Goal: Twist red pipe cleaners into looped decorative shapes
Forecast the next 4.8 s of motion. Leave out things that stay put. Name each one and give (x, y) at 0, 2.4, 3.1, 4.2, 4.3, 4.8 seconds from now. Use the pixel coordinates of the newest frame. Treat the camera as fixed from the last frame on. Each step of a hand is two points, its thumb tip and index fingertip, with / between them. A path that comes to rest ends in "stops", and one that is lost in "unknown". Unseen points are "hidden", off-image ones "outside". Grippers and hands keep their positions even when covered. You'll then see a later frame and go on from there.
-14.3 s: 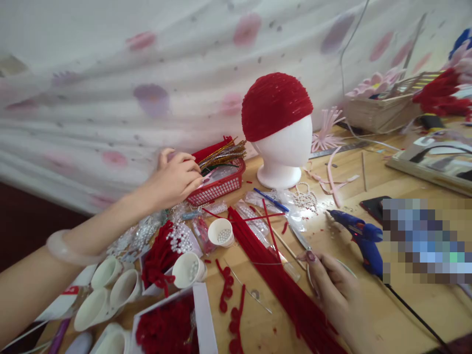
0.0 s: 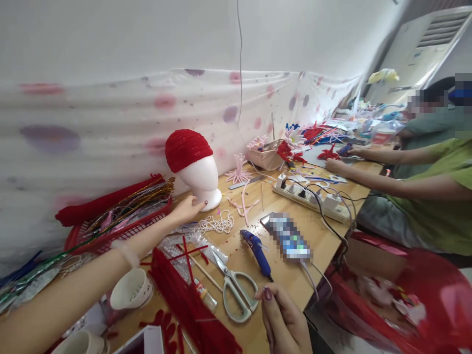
white box of red pieces and pearls: (142, 345) (142, 345) outside outside stops
thin silver wire: (232, 311) hidden hidden (184, 342) outside hidden
left hand: (210, 201)/(208, 201) outside outside outside outside outside
right hand: (265, 288)/(253, 304) (181, 304)/(188, 339) outside outside outside outside

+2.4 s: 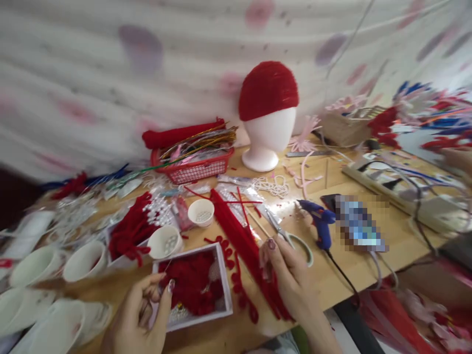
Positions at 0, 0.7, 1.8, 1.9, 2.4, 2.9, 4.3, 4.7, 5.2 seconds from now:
white box of red pieces and pearls: (193, 286) (189, 318) (187, 310) stops
thin silver wire: hidden hidden (256, 267) (244, 278) hidden hidden hidden hidden hidden
thin wire with pearl bead: (167, 268) hidden (154, 346) (170, 342) (175, 316) hidden hidden hidden hidden
left hand: (173, 292)/(160, 281) (141, 342)/(149, 331) (158, 306)/(163, 304) (170, 298)/(174, 299) (172, 277)/(182, 271) (159, 263)/(160, 254) (136, 272)/(140, 247) (80, 328)/(43, 321) outside/(52, 346)
right hand: (268, 241)/(267, 268) (231, 304)/(247, 324) (263, 296)/(269, 301) (246, 299)/(254, 302) (227, 288)/(232, 289) (243, 245)/(242, 247) unknown

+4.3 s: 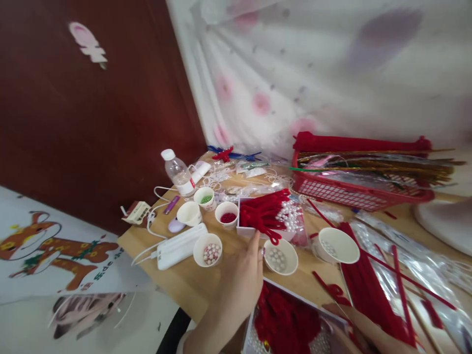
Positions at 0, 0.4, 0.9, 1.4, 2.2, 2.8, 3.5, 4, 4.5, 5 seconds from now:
left hand: (257, 255)/(260, 234) (214, 259)/(199, 235) (204, 246)/(218, 267) (316, 312)/(321, 341) outside outside outside outside outside outside

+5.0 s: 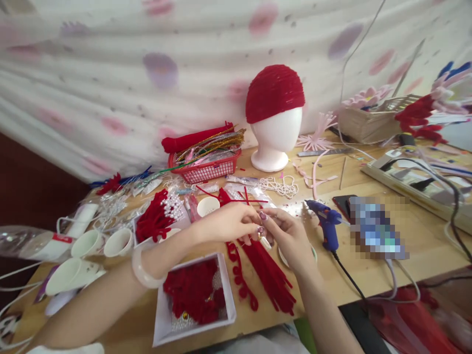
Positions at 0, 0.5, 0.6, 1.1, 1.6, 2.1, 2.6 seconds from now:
thin silver wire: (244, 250) (224, 248) (225, 247) (231, 244) (237, 241) (245, 257) (247, 275)
thin wire with pearl bead: hidden hidden (196, 272) (158, 283) (182, 303) (233, 244) (239, 276)
left hand: (254, 227)/(261, 233) (207, 277)/(209, 283) (193, 284)/(195, 288) (156, 293)/(166, 302) (191, 278)/(193, 283) (227, 256)/(235, 260) (241, 273)/(249, 280)
right hand: (262, 215)/(257, 216) (229, 226)/(228, 247) (230, 228)/(232, 240) (231, 236)/(234, 248) (232, 240)/(241, 238) (252, 248)/(256, 253) (246, 268)/(252, 271)

